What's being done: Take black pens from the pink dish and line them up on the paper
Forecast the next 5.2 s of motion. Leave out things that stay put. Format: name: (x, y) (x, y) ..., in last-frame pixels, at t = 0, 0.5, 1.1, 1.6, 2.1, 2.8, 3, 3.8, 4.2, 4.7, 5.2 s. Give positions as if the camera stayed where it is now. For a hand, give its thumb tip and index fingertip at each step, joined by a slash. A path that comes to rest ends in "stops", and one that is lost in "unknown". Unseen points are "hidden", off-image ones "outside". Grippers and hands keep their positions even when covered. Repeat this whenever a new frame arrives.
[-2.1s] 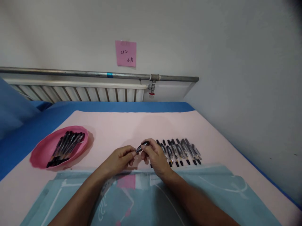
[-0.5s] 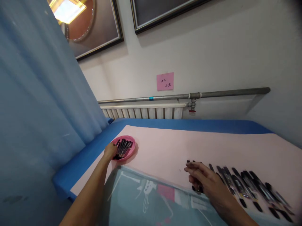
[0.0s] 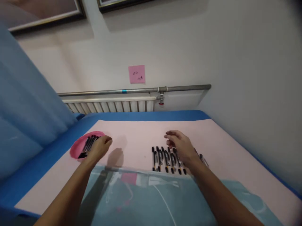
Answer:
clear pen barrel with black grip: (153, 158) (153, 158) (151, 158) (164, 144) (168, 143) (166, 143) (165, 143) (156, 152) stops
thin black ink refill: hidden hidden hidden hidden hidden (154, 157) (153, 156) (141, 131) stops
left hand: (111, 141)/(113, 142) (156, 157)/(152, 159) (154, 155)/(151, 159) (171, 143)/(166, 147) (156, 153)/(155, 151) (154, 153)/(152, 154) (154, 153)/(152, 157) (143, 131)/(141, 129) stops
right hand: (168, 136)/(167, 134) (176, 141)/(173, 140) (174, 144)/(171, 144) (167, 149)/(168, 148) (171, 147)/(169, 141) (170, 148)/(168, 142) (169, 149)/(167, 143) (164, 158)/(158, 153) (163, 158)/(158, 154) (164, 158)/(159, 156) (166, 158)/(164, 158)

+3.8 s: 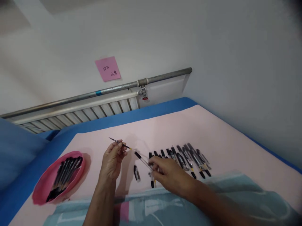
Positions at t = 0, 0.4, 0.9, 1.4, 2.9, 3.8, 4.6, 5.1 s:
clear pen barrel with black grip: (146, 163) (146, 164) (146, 164) (146, 164) (147, 162) (147, 161) (149, 156) (149, 157)
thin black ink refill: (121, 144) (121, 144) (121, 144) (120, 145) (121, 145) (120, 144) (137, 140) (136, 140)
left hand: (123, 143)/(121, 141) (122, 143)/(120, 141) (122, 143)/(120, 142) (122, 144)/(121, 142) (122, 143)/(120, 144) (127, 144)/(129, 146) (140, 171)/(135, 177) (142, 171)/(147, 171)
right hand: (156, 172)/(148, 167) (155, 171)/(148, 168) (155, 172)/(149, 170) (158, 171)/(155, 172) (157, 167)/(151, 167) (155, 167)/(150, 168) (153, 162)/(149, 159) (153, 163)/(148, 159)

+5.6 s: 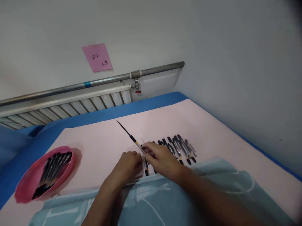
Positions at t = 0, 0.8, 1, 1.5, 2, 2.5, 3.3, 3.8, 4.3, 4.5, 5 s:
clear pen barrel with black grip: (141, 149) (136, 155) (136, 156) (137, 154) (138, 154) (138, 153) (137, 154) stops
thin black ink refill: (128, 134) (123, 144) (126, 150) hidden hidden hidden hidden hidden hidden hidden hidden
small silver pen tip: (129, 153) (110, 135) (110, 136) (124, 141) (125, 141) (126, 140) hidden hidden hidden (125, 141) hidden
left hand: (140, 165)/(143, 166) (109, 136)/(109, 133) (108, 136)/(108, 133) (121, 138)/(121, 136) (123, 138)/(123, 136) (127, 140)/(127, 139) (126, 138)/(125, 140) (126, 139)/(125, 141) (127, 140)/(126, 141) (126, 137)/(128, 137) (126, 137)/(127, 138)
right hand: (146, 153)/(141, 151) (145, 161)/(142, 162) (145, 163)/(143, 165) (145, 160)/(140, 160) (145, 160)/(140, 159) (146, 158)/(142, 160) (142, 159)/(138, 159) (142, 160)/(139, 162) stops

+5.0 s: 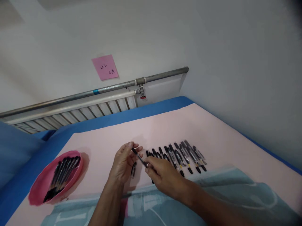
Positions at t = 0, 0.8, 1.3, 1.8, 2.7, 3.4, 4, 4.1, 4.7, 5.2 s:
clear pen barrel with black grip: (143, 161) (142, 165) (145, 155) (140, 165) (141, 165) (142, 160) (131, 149) (102, 152) (53, 177) hidden
clear and black pen cap: (134, 170) (134, 170) (135, 166) (122, 146) (125, 146) (134, 147) (122, 138) (93, 142) hidden hidden
small silver pen tip: hidden hidden (136, 139) (128, 151) hidden hidden hidden hidden hidden hidden
left hand: (132, 143)/(133, 144) (134, 146)/(133, 148) (136, 168)/(132, 170) (121, 145)/(123, 144) (126, 144)/(127, 145) (136, 146)/(133, 151) (133, 146)/(135, 151) (104, 149)/(107, 153) (59, 170)/(59, 177) (132, 155)/(130, 159)
right hand: (148, 167)/(147, 170) (147, 174)/(142, 174) (149, 162)/(146, 161) (147, 173)/(143, 173) (147, 172)/(143, 172) (148, 167)/(145, 168) (145, 161)/(142, 159) (145, 163)/(143, 162) (146, 164)/(143, 164) (160, 149)/(156, 148)

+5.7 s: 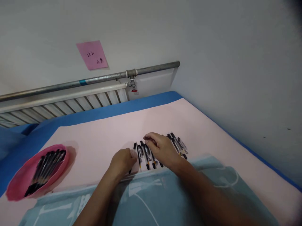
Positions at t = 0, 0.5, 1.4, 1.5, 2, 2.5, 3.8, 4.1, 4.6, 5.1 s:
clear pen barrel with black grip: (134, 154) (145, 141) (141, 146) (137, 151) (132, 157) (132, 157) (141, 145) (135, 154) (133, 156) (132, 155)
thin black ink refill: (139, 158) (139, 158) (120, 144) (114, 140) (111, 137) (111, 137) (139, 141) (131, 150) hidden hidden
small silver pen tip: hidden hidden (137, 160) hidden hidden hidden hidden (120, 141) (121, 141) (123, 144)
left hand: (132, 157)/(132, 160) (142, 153)/(141, 151) (122, 143)/(122, 148) (117, 139)/(116, 143) (114, 138)/(113, 139) (115, 138)/(113, 139) (136, 156)/(136, 158) (121, 141)/(120, 140) (121, 140)/(121, 139) (125, 143)/(125, 141)
right hand: (147, 140)/(143, 140) (143, 142)/(143, 147) (139, 147)/(140, 151) (136, 153)/(137, 156) (133, 161)/(137, 165) (133, 161)/(138, 165) (138, 146)/(143, 152) (134, 156)/(138, 161) (133, 161)/(136, 164) (133, 160)/(136, 164)

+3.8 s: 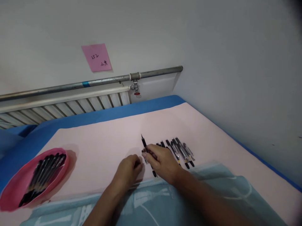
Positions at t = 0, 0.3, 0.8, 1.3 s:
clear pen barrel with black grip: (148, 152) (141, 161) (139, 164) (139, 163)
thin black ink refill: (146, 148) (138, 157) hidden hidden
left hand: (140, 163)/(141, 165) (126, 147)/(124, 145) (126, 146)/(125, 144) (130, 149)/(130, 147)
right hand: (144, 153)/(149, 159) (140, 163)/(144, 168) (138, 168)/(142, 172) (138, 167)/(141, 172)

